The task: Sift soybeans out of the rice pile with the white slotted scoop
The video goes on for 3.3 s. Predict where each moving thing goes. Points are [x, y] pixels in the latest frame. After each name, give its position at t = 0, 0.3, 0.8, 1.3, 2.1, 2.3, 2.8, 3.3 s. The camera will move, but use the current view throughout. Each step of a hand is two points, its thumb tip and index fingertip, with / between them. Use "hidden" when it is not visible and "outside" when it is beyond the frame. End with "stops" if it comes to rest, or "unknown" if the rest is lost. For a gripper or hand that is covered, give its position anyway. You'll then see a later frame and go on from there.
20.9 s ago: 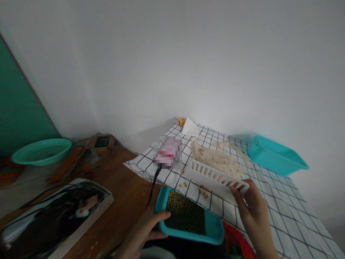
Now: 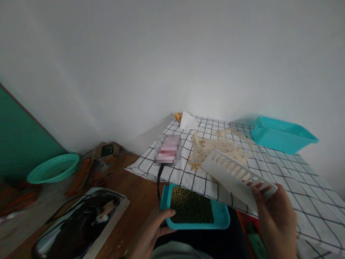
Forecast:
white slotted scoop: [237, 178] [225, 170] [218, 172] [220, 173] [224, 178] [223, 176] [222, 177] [225, 185]
left hand: [168, 215]/[172, 216] [165, 219]/[168, 215] [169, 205]/[170, 209] unknown
right hand: [252, 188]/[254, 191] [240, 179]/[243, 182] [235, 184]/[237, 185] [237, 184]/[239, 186] [241, 188]/[242, 189] [239, 187]/[242, 188] [240, 188]/[243, 190] [243, 195]/[245, 198]

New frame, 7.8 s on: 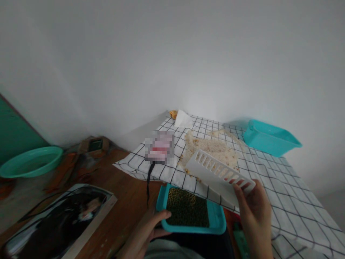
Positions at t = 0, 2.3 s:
white slotted scoop: [218, 174] [235, 191]
right hand: [234, 186]/[238, 190] [252, 204]/[254, 206]

